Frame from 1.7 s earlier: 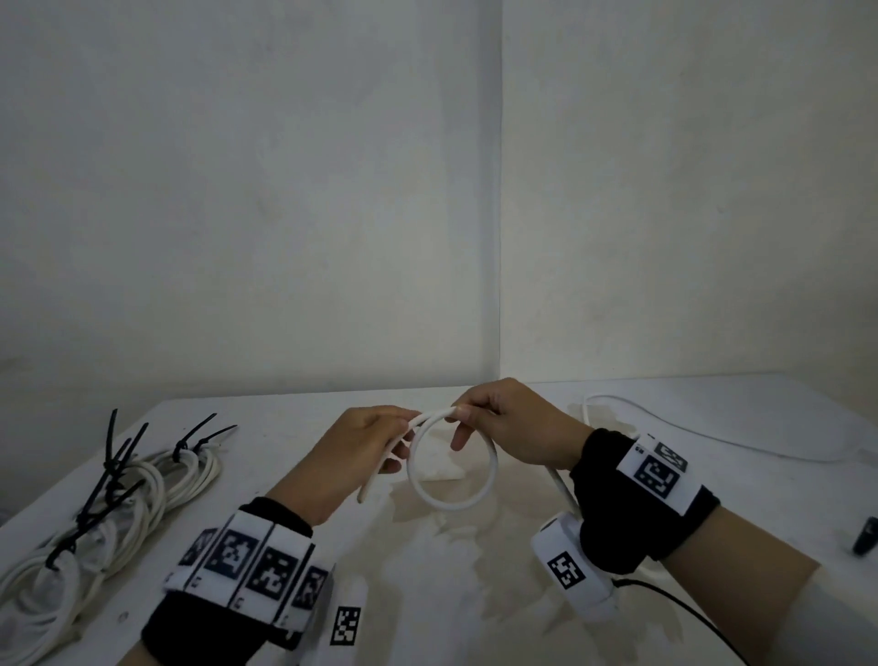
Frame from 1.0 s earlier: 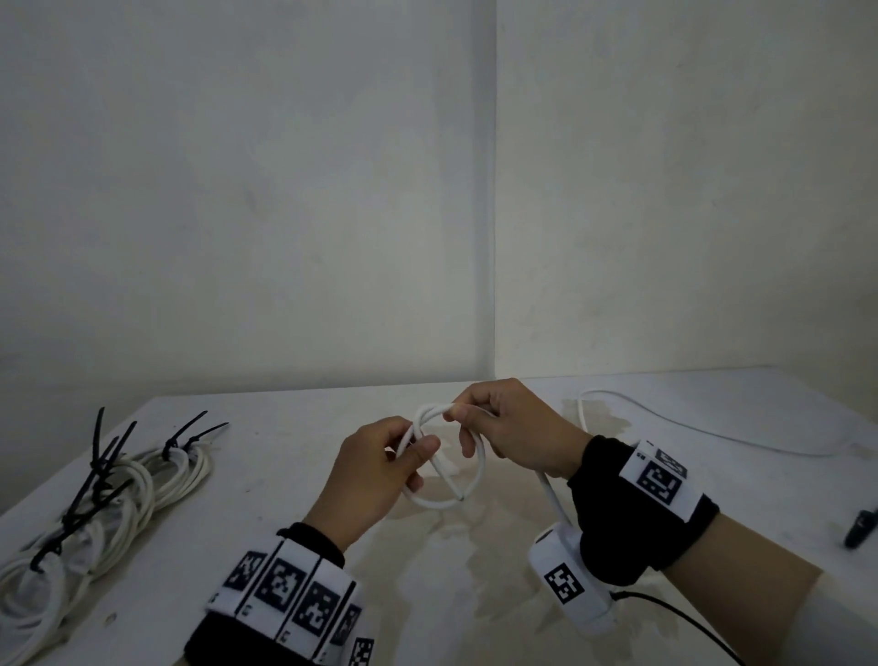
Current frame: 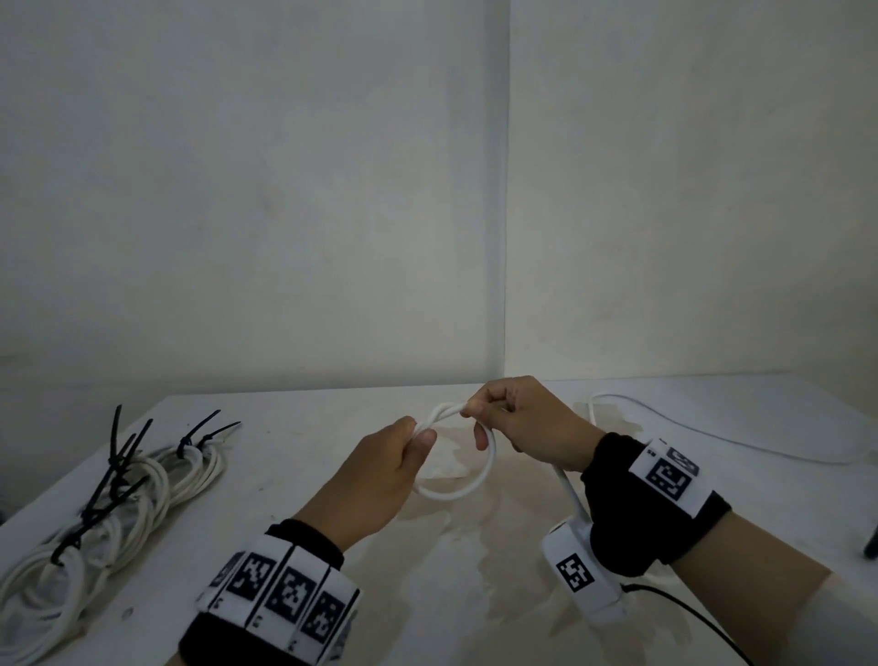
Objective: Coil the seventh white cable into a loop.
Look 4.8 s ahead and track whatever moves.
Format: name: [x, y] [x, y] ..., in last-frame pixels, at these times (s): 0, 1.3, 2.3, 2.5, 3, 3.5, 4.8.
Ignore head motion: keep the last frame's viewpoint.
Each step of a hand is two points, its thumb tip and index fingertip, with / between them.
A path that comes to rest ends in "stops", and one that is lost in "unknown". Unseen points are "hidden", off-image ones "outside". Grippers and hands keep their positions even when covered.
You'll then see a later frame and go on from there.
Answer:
white cable: [454, 453] [358, 405] [421, 454] [427, 446] [442, 439] [445, 441] [345, 397]
left hand: [432, 421]/[408, 455] [322, 376]/[332, 399] [408, 410]/[403, 437] [401, 379]/[415, 427] [413, 391]/[413, 431] [418, 389]/[423, 429] [306, 364]/[325, 395]
right hand: [468, 399]/[468, 424] [467, 486]/[462, 477] [417, 402]/[414, 412] [420, 386]/[422, 419] [425, 383]/[441, 416] [440, 380]/[446, 413] [408, 479]/[416, 487]

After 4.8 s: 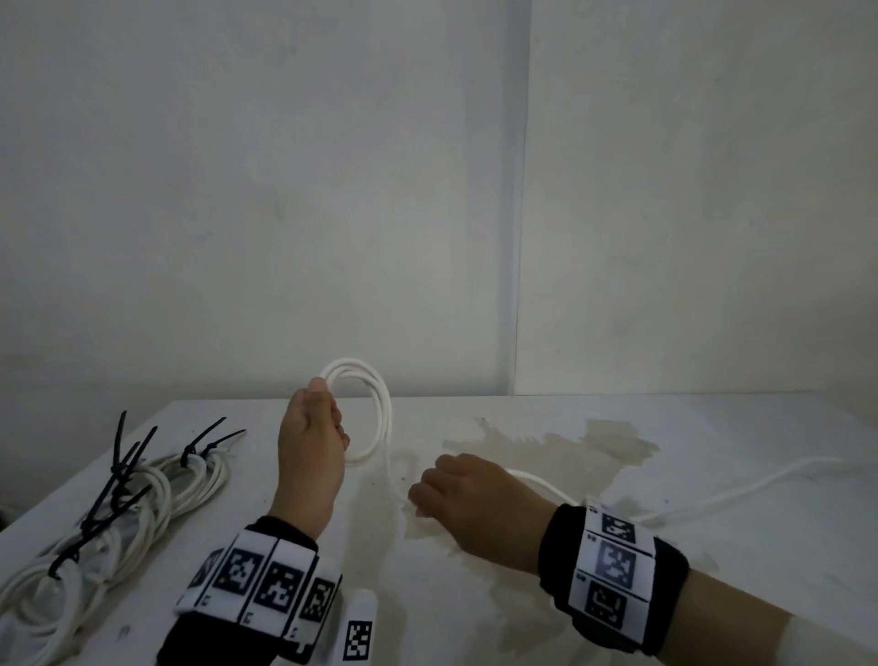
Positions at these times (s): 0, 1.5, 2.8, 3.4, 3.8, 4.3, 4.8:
white cable: [357, 412] [427, 492] [422, 496] [428, 485] [433, 485] [429, 484] [305, 412]
left hand: [317, 376]/[336, 409] [402, 422]/[410, 464] [392, 432]/[414, 475] [396, 426]/[414, 461] [414, 433]/[402, 471] [397, 420]/[396, 464] [244, 379]/[256, 414]
right hand: [419, 499]/[428, 507] [434, 411]/[449, 415] [440, 408]/[436, 435] [430, 413]/[438, 461] [432, 422]/[445, 448] [463, 397]/[457, 415] [477, 442]/[473, 445]

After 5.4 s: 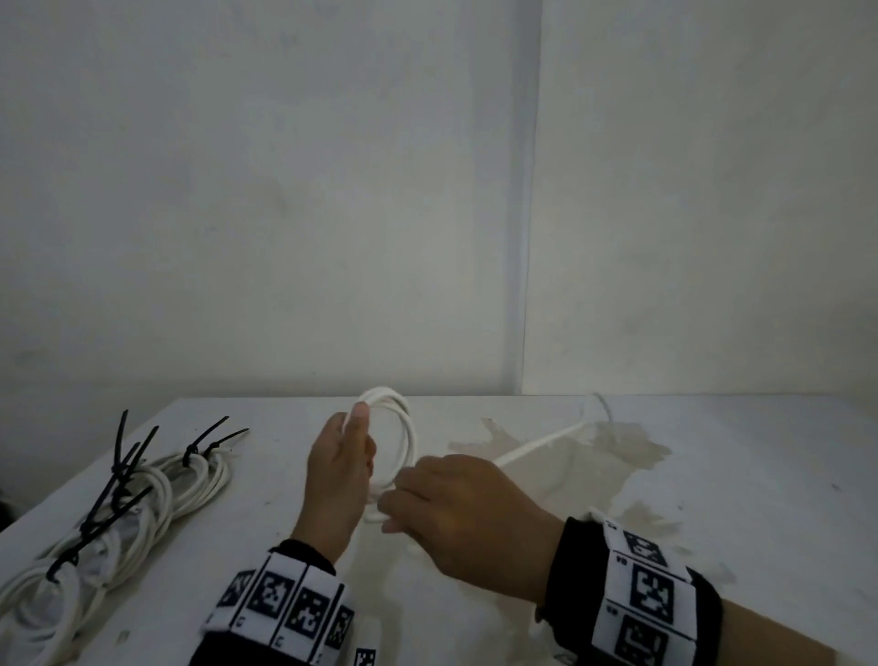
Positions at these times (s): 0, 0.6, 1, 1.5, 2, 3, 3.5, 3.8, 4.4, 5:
white cable: [386, 442] [451, 493] [451, 489] [462, 479] [478, 483] [321, 418] [432, 443] [467, 522] [477, 523] [466, 488]
left hand: [359, 402]/[367, 443] [408, 410]/[435, 479] [420, 405]/[421, 467] [427, 406]/[428, 469] [446, 411]/[445, 462] [264, 379]/[279, 417] [396, 400]/[405, 455] [432, 422]/[474, 503] [453, 437]/[447, 493] [427, 415]/[428, 468]
right hand: [387, 514]/[395, 515] [420, 433]/[441, 426] [440, 403]/[453, 449] [460, 402]/[473, 445] [470, 399]/[483, 441] [467, 503]/[478, 513] [412, 539]/[422, 527] [430, 514]/[460, 468] [481, 425]/[470, 420] [486, 414]/[482, 441]

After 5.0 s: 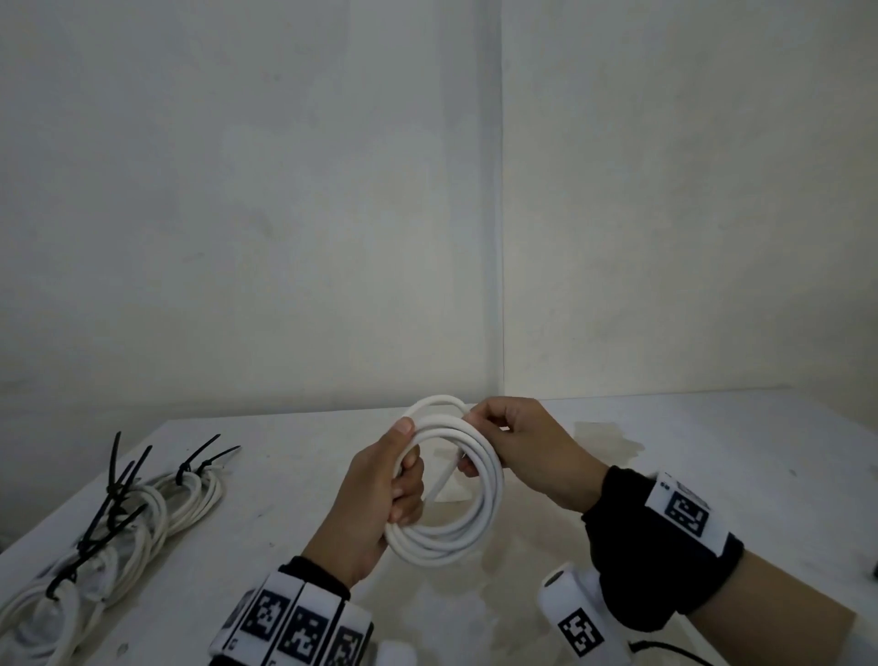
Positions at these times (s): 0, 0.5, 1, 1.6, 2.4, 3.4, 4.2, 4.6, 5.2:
white cable: [444, 483] [433, 478] [448, 465] [470, 512] [452, 492] [461, 486] [456, 484] [449, 476] [442, 475]
left hand: [407, 418]/[408, 466] [390, 412]/[396, 459] [394, 416]/[412, 464] [435, 419]/[453, 492] [410, 422]/[429, 476] [417, 419]/[423, 474] [418, 415]/[416, 466] [409, 414]/[410, 466] [397, 414]/[400, 462]
right hand: [461, 415]/[459, 440] [467, 408]/[466, 435] [475, 385]/[469, 421] [457, 414]/[471, 449] [460, 441]/[455, 437] [472, 409]/[472, 435] [461, 478]/[444, 454] [465, 492]/[463, 460] [477, 486]/[467, 449]

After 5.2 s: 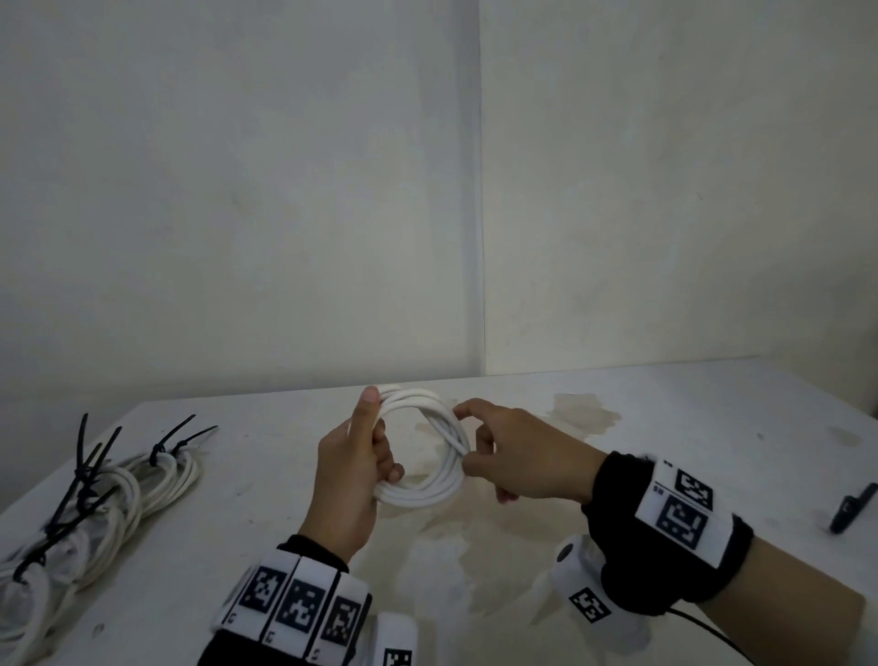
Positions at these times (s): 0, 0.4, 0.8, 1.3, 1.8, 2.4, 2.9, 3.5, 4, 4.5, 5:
white cable: [418, 446] [439, 439] [473, 482] [534, 487] [570, 472] [588, 475] [646, 474] [628, 484] [590, 482] [555, 475] [584, 475]
left hand: [372, 387]/[375, 435] [367, 387]/[408, 437] [414, 394]/[450, 451] [519, 423]/[514, 465] [542, 413]/[527, 455] [564, 401]/[549, 449] [616, 403]/[602, 446] [606, 412]/[597, 452] [575, 453]/[571, 457] [532, 445]/[536, 456] [571, 441]/[575, 465]
right hand: [454, 456]/[444, 420] [446, 406]/[440, 399] [463, 428]/[463, 432] [537, 399]/[520, 432] [580, 374]/[578, 443] [594, 384]/[606, 444] [671, 405]/[654, 439] [627, 452]/[631, 441] [605, 424]/[608, 423] [613, 430]/[629, 433] [593, 409]/[589, 436]

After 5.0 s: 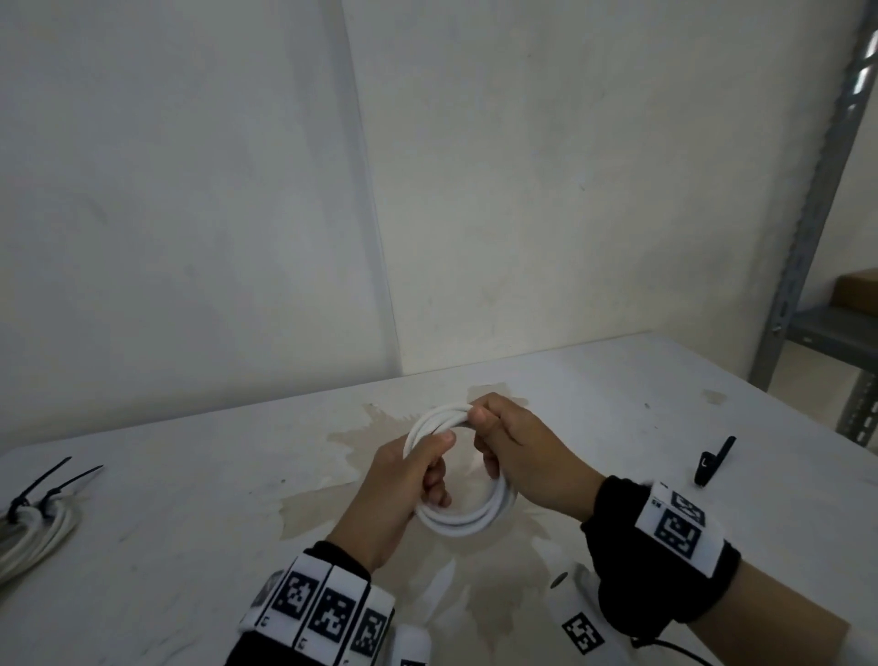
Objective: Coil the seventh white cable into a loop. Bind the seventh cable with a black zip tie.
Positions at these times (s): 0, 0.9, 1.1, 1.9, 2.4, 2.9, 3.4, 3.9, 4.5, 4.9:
white cable: [460, 470] [514, 463] [532, 469] [552, 469] [522, 472] [484, 473] [421, 478] [369, 486] stops
black zip tie: [713, 461] [713, 461] [713, 461] [697, 470] [660, 508] [601, 508] [503, 476] [452, 489] [391, 465] [377, 474]
left hand: [449, 438]/[447, 462] [494, 425]/[501, 446] [523, 409]/[537, 453] [539, 413]/[521, 445] [510, 414]/[500, 447] [470, 415]/[461, 448] [407, 420]/[394, 459] [350, 430]/[342, 470] [351, 434]/[342, 483] [351, 432]/[370, 422]
right hand: [466, 404]/[464, 431] [511, 380]/[523, 421] [534, 391]/[519, 430] [690, 476]/[670, 460] [679, 475]/[668, 478] [601, 477]/[584, 484] [522, 454]/[512, 456] [428, 478]/[435, 475] [393, 463]/[413, 459] [368, 463]/[375, 467]

